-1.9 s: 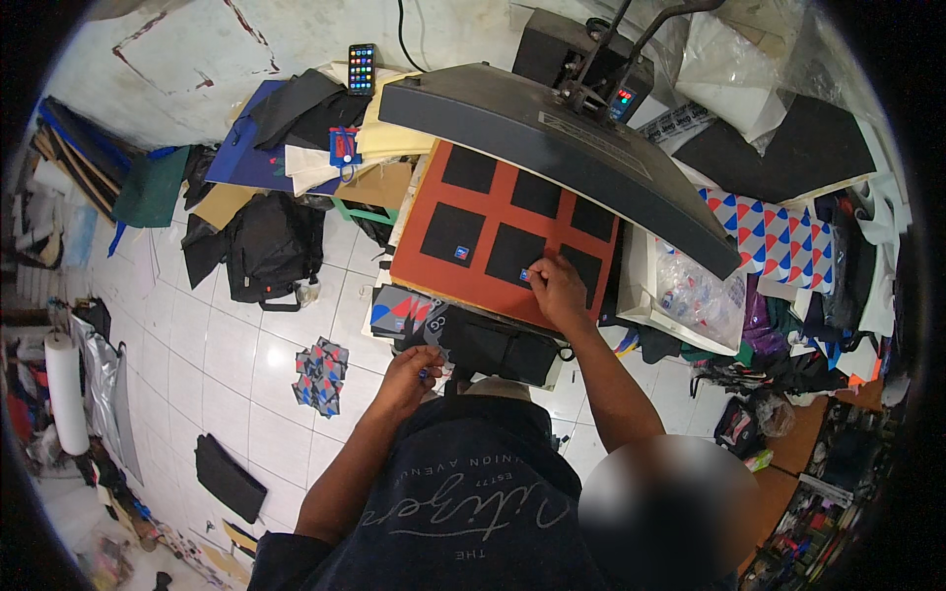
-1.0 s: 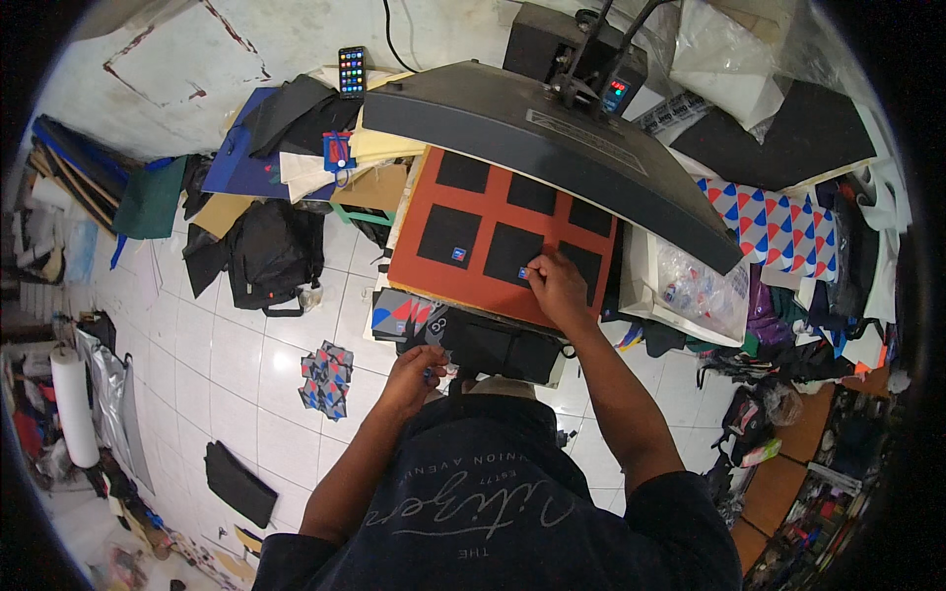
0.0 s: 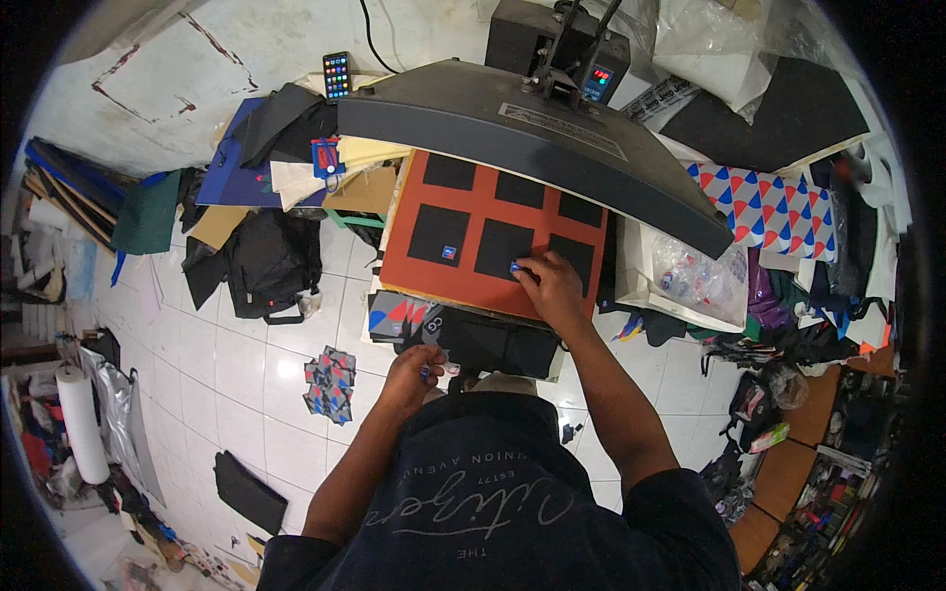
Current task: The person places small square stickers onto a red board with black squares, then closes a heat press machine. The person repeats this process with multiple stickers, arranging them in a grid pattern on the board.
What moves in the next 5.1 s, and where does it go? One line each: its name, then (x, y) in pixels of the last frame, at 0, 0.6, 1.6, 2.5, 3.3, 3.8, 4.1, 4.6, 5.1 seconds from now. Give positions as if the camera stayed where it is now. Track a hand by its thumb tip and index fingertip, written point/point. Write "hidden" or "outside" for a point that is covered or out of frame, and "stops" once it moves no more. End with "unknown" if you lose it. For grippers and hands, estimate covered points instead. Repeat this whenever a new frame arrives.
small blue square sticker: hidden hidden hidden (464, 340) (473, 334) (516, 308) (579, 279) stops
bunch of small stickers: (429, 371) (428, 372) (450, 348) (454, 349) (459, 355) (447, 359) (438, 359) stops
left hand: (431, 350)/(437, 350) (429, 353)/(436, 352) (436, 342)/(463, 317) (455, 330)/(459, 324) (463, 333)/(466, 329) (455, 336)/(459, 334) (447, 339)/(450, 338) stops
right hand: (520, 274)/(526, 264) (519, 275)/(525, 266) (492, 337)/(493, 324) (478, 338)/(478, 331) (486, 331)/(486, 328) (528, 309)/(529, 308) (585, 279)/(587, 279) stops

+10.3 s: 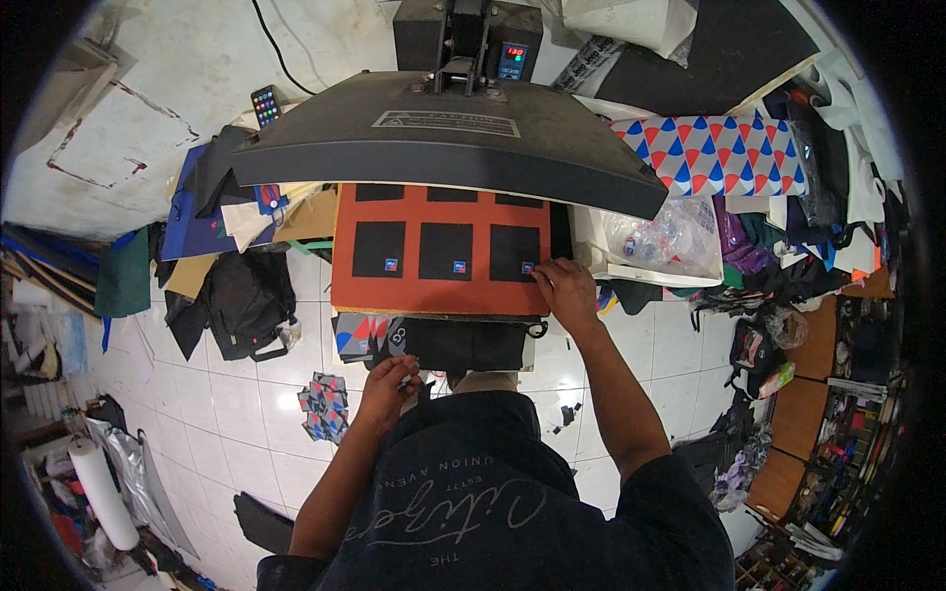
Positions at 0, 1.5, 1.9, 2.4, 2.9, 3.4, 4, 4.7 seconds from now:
bunch of small stickers: (406, 380) (406, 381) (406, 381) (407, 381) (404, 379) (402, 372) (382, 415) (370, 448)
left hand: (410, 362)/(413, 361) (407, 363)/(412, 363) (407, 362)/(412, 362) (409, 364)/(412, 363) (407, 363)/(411, 361) (399, 360)/(407, 351) (384, 404)/(388, 392) (362, 437)/(374, 429)
right hand: (538, 275)/(544, 270) (532, 275)/(537, 265) (532, 276)/(536, 265) (531, 276)/(535, 264) (555, 266)/(555, 259) (548, 299)/(549, 292) (524, 440)/(532, 438) (511, 421)/(516, 416)

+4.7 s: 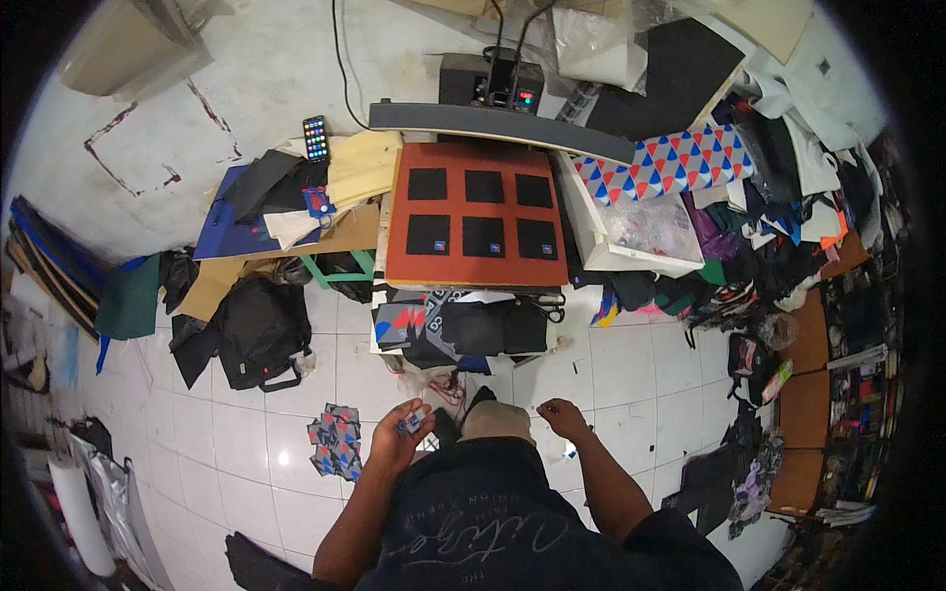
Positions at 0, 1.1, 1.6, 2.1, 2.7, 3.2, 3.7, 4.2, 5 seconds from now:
small blue square sticker: hidden hidden (455, 379) (471, 331) (469, 313) (462, 316) (442, 307) (426, 291) (447, 203)
bunch of small stickers: (412, 421) (433, 376) (444, 390) (463, 351) (462, 337) (452, 343) (436, 336) (425, 318) (385, 366)
left hand: (406, 406)/(417, 402) (427, 372)/(431, 357) (447, 374)/(452, 369) (459, 332)/(463, 331) (459, 319)/(463, 319) (450, 320)/(454, 319) (434, 316)/(438, 316) (423, 300)/(426, 299) (378, 350)/(382, 349)
right hand: (539, 410)/(543, 409) (532, 411)/(534, 404) (468, 378)/(461, 368) (478, 333)/(474, 330) (480, 311)/(474, 304) (471, 312)/(462, 308) (447, 306)/(445, 300) (434, 282)/(435, 288) (454, 187)/(460, 183)

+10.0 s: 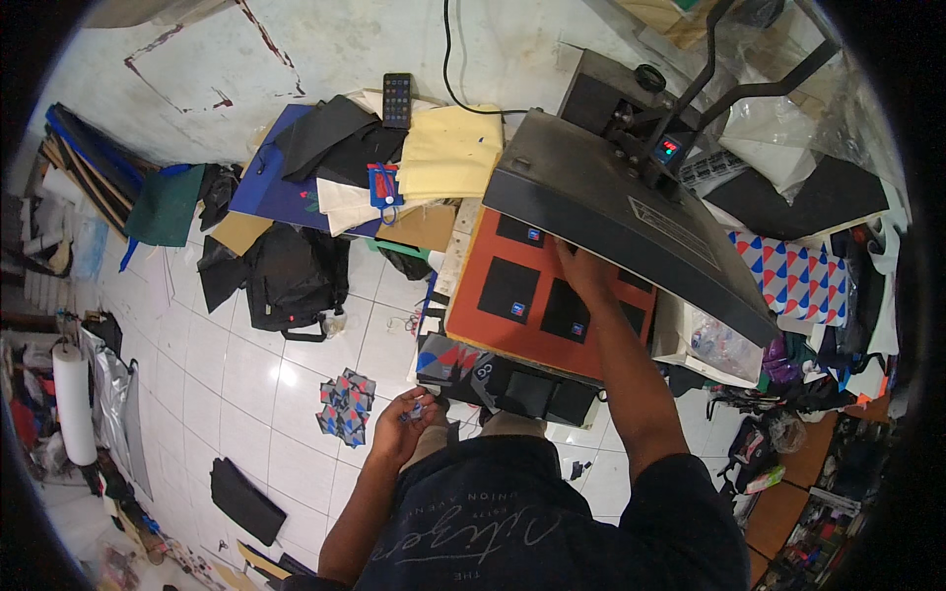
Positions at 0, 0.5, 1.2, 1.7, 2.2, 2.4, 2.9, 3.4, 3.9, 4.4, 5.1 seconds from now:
small blue square sticker: hidden hidden (531, 375) (540, 374) (537, 384) (538, 381) (585, 273) (587, 255) stops
bunch of small stickers: (415, 412) (474, 375) (520, 390) (519, 398) (524, 404) (526, 400) (507, 405) (481, 418) stops
left hand: (412, 400)/(421, 390) (470, 372)/(472, 362) (519, 376)/(523, 369) (519, 383)/(522, 379) (525, 389)/(529, 388) (526, 387)/(529, 386) (508, 389)/(510, 387) (477, 403)/(481, 400) stops
right hand: (558, 235)/(569, 224) (520, 367)/(519, 353) (543, 384)/(539, 376) (549, 378)/(546, 371) (551, 380)/(546, 373) (553, 384)/(549, 380) (592, 279)/(594, 274) (598, 250)/(606, 236) (599, 251)/(607, 237) (596, 250)/(605, 236) (601, 247)/(611, 231)

